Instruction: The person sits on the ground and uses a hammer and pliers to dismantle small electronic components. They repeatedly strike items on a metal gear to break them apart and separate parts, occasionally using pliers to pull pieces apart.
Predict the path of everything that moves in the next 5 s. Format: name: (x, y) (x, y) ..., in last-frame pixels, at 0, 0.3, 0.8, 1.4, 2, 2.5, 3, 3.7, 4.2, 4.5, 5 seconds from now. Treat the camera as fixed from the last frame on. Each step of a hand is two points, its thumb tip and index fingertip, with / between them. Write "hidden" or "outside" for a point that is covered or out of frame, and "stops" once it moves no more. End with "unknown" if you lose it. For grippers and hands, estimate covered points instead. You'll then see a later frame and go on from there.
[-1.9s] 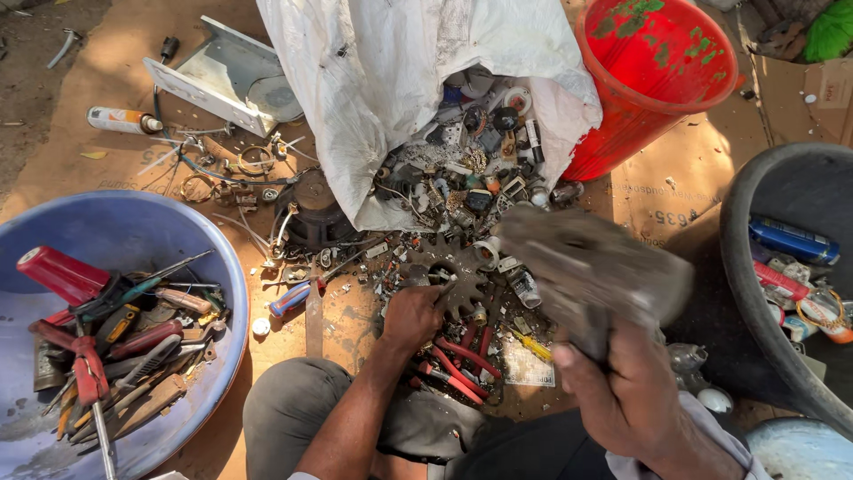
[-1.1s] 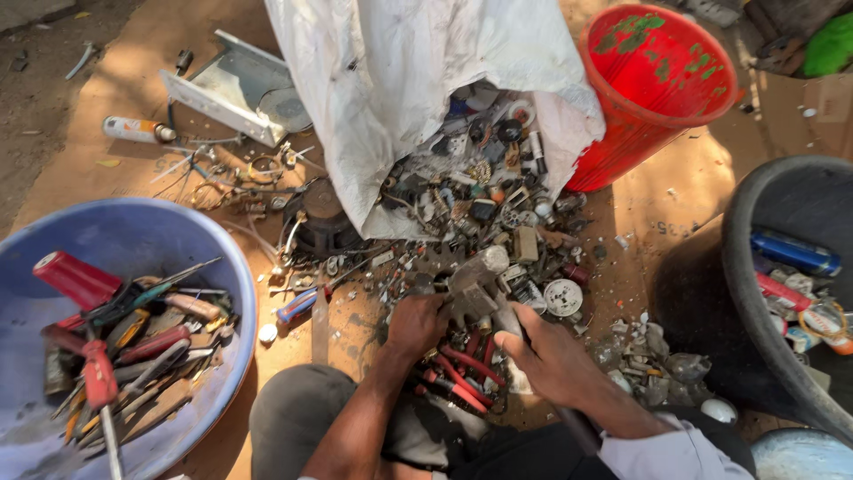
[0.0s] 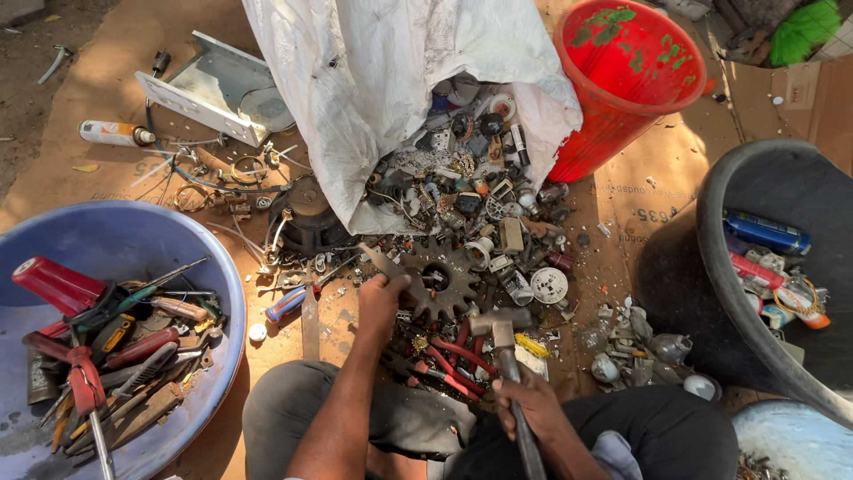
metal hammer: (509, 367) (470, 377) stops
small copper coil piece: hidden hidden hidden hidden hidden (722, 361) (495, 370) (476, 373) (472, 357) (468, 355) (457, 354)
left hand: (406, 275)/(410, 281) (363, 303)/(354, 301) (362, 305)/(340, 300) (376, 301)/(352, 287) (394, 294)/(375, 282) (436, 289)/(423, 280) (493, 382)/(501, 368) (470, 366)/(478, 371) (459, 358)/(462, 358) (457, 357)/(465, 362) (446, 340)/(457, 342)
right hand: (497, 380)/(492, 366) (465, 387)/(468, 387) (756, 382)/(752, 369) (692, 372)/(681, 355) (709, 382)/(697, 372) (743, 377)/(729, 373) (501, 387)/(497, 378) (486, 383)/(484, 363) (493, 363)/(487, 360) (521, 345)/(518, 348) (598, 329)/(598, 332)

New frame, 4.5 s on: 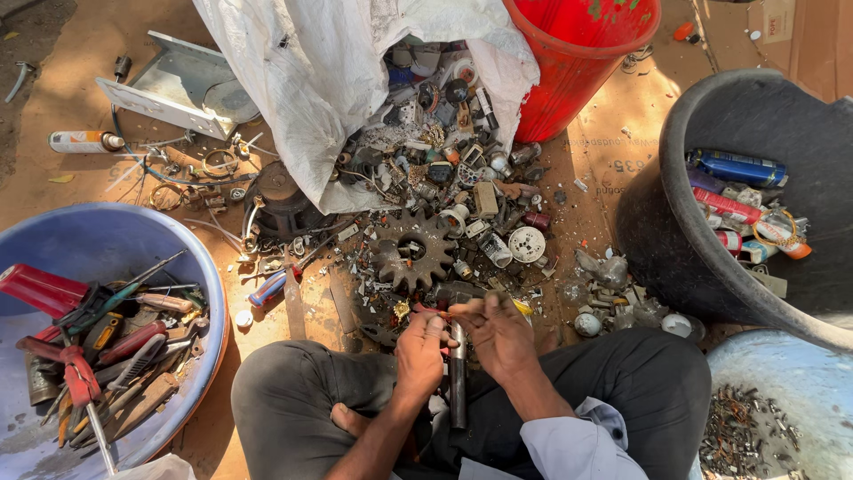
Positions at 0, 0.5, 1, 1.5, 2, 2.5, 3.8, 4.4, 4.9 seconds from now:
small copper coil piece: (446, 315) (437, 316) (452, 315) (485, 302) hidden hidden hidden hidden hidden
left hand: (437, 318)/(446, 323) (424, 304)/(436, 304) (439, 313)/(450, 316) (388, 296)/(387, 296) (371, 284)/(370, 281) (413, 272)/(409, 262) (437, 303)/(443, 300) (396, 289)/(402, 287) (330, 265)/(335, 268)
right hand: (495, 299)/(491, 302) (565, 273)/(565, 275) (465, 316)/(466, 315) (485, 307)/(479, 305) (774, 407)/(777, 389) (545, 332)/(546, 309) (445, 308)/(443, 300) (527, 265)/(527, 263) (732, 395)/(744, 385)

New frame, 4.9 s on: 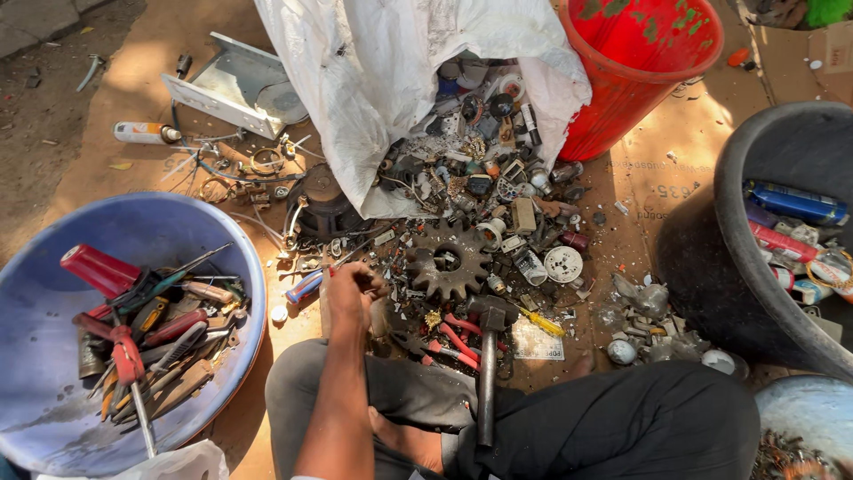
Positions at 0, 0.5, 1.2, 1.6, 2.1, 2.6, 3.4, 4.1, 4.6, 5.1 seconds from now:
red-handled pliers: (457, 329) (457, 329) (457, 329) (457, 329) (456, 337) (488, 335) (472, 359) (471, 347) (465, 353) (460, 356)
small brass fitting: (432, 319) (432, 319) (432, 319) (432, 319) (432, 307) (400, 298) (424, 289) (428, 301) (407, 308) (393, 305)
left hand: (360, 265)/(365, 268) (422, 314)/(424, 309) (340, 245)/(332, 240) (419, 316)/(419, 314) (415, 304)/(422, 301) (390, 287)/(396, 278) (403, 286)/(407, 287) (400, 296)/(405, 296) (415, 298)/(400, 299) (414, 299)/(399, 299)
right hand: (774, 431)/(787, 422) (559, 341)/(560, 313) (480, 337)/(483, 325) (479, 340)/(482, 328) (445, 329)/(448, 327) (472, 330)/(473, 315) (464, 386)/(432, 354) (459, 371)/(448, 364) (459, 382)/(447, 367) (452, 384)/(442, 373)

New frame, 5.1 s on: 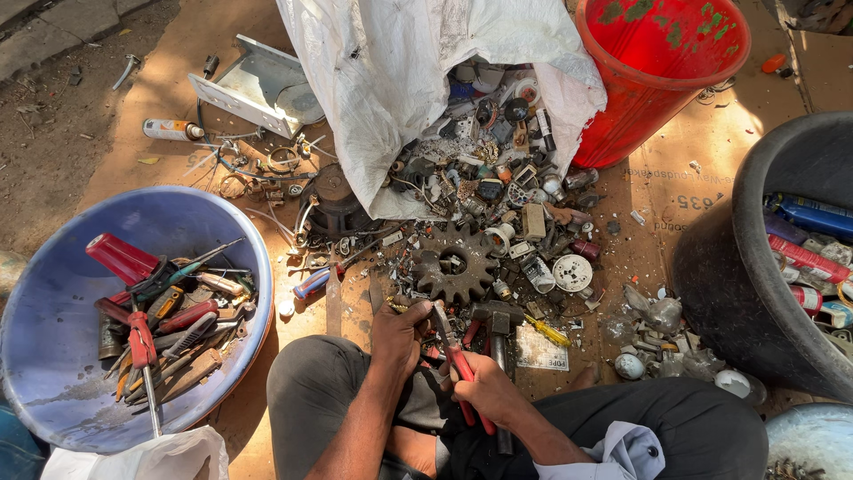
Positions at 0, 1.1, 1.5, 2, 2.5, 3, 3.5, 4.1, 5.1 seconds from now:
red-handled pliers: (460, 361) (525, 305) (490, 348) (483, 347) (477, 343) (479, 346) (478, 341) (458, 357) (445, 338)
small brass fitting: (399, 307) (382, 318) (372, 311) (387, 304) (388, 297) (324, 223) (332, 181) hidden (663, 236)
left hand: (423, 302)/(408, 302) (411, 309)/(401, 314) (369, 288)/(379, 280) (342, 281)/(402, 267) (353, 275)/(403, 266) (333, 226)/(329, 214) (336, 207)/(332, 189) (328, 199)/(334, 193) (624, 227)/(623, 228)
right hand: (456, 390)/(447, 379) (519, 311)/(513, 302) (474, 349)/(470, 354) (466, 349)/(470, 361) (462, 350)/(460, 347) (463, 351)/(470, 362) (463, 352)/(470, 363) (451, 371)/(467, 374) (456, 363)/(466, 370)

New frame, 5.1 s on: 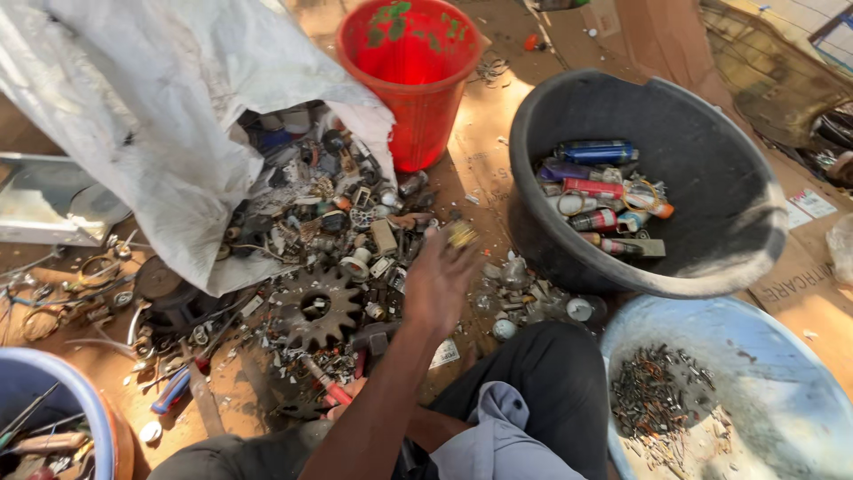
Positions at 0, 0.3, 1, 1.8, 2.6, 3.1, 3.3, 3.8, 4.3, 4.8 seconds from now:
metal hammer: (377, 357) (377, 357) (377, 357) (377, 357) (377, 357) (377, 357) (381, 364) (388, 379) (379, 374) (357, 371)
red-handled pliers: (335, 389) (342, 380) (403, 415) (390, 400) (360, 401) (349, 400) (345, 400) (334, 399) stops
small metal bulb socket: (377, 316) (377, 316) (377, 316) (377, 316) (377, 316) (346, 322) (332, 325) (294, 332) (293, 327) (295, 338)
left hand: (433, 235)/(443, 232) (437, 247)/(436, 231) (318, 340)/(315, 328) (310, 378)/(306, 384) (282, 339)/(278, 335) (389, 319)/(388, 319) (396, 315)/(395, 307) (292, 354)/(280, 326) (275, 347)/(274, 328) (308, 341)/(296, 351)
right hand: (349, 412)/(364, 413) (338, 407)/(354, 415) (390, 419)/(387, 420) (376, 407)/(375, 409) (357, 431)/(362, 406) (365, 434)/(367, 421) (360, 424)/(368, 414) (383, 379)/(392, 378) (374, 385)/(381, 392) (352, 387)/(359, 389)

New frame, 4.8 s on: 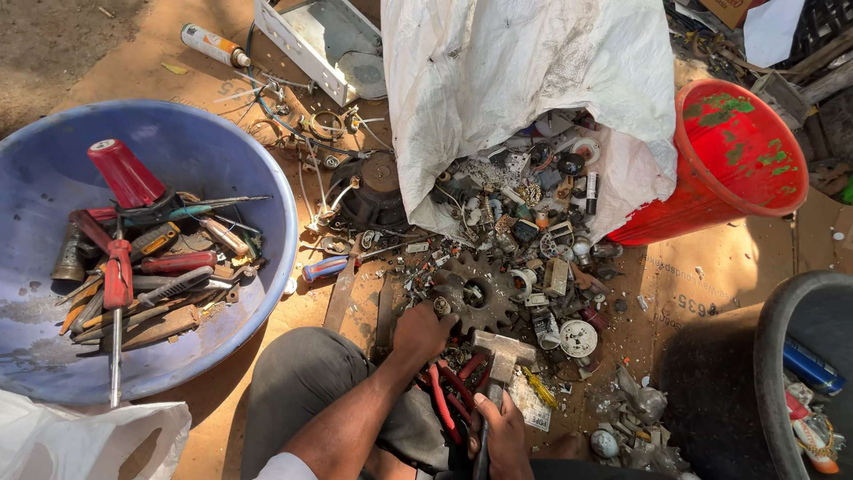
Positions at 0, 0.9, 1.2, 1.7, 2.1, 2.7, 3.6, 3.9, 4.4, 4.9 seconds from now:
metal hammer: (497, 387) (502, 373) (488, 335) (490, 335) (566, 373) (515, 345) (493, 338) (498, 341) (507, 344) (507, 357)
small metal bulb socket: (441, 307) (463, 297) (462, 298) (461, 298) (460, 298) (458, 297) (454, 300) (456, 299) stops
left hand: (454, 320)/(432, 317) (443, 306)/(452, 287) (444, 301)/(447, 295) (432, 307)/(437, 307) (431, 313)/(435, 309) (431, 305)/(441, 301) (436, 306)/(438, 303) (433, 307)/(436, 307) (436, 304)/(444, 300) (439, 300)/(442, 297)
right hand: (478, 394)/(478, 399) (486, 384)/(487, 380) (479, 345)/(488, 327) (483, 345)/(492, 325) (517, 357)/(516, 355) (504, 357)/(507, 340) (482, 351)/(491, 333) (485, 352)/(496, 330) (498, 358)/(496, 349) (487, 373)/(505, 366)

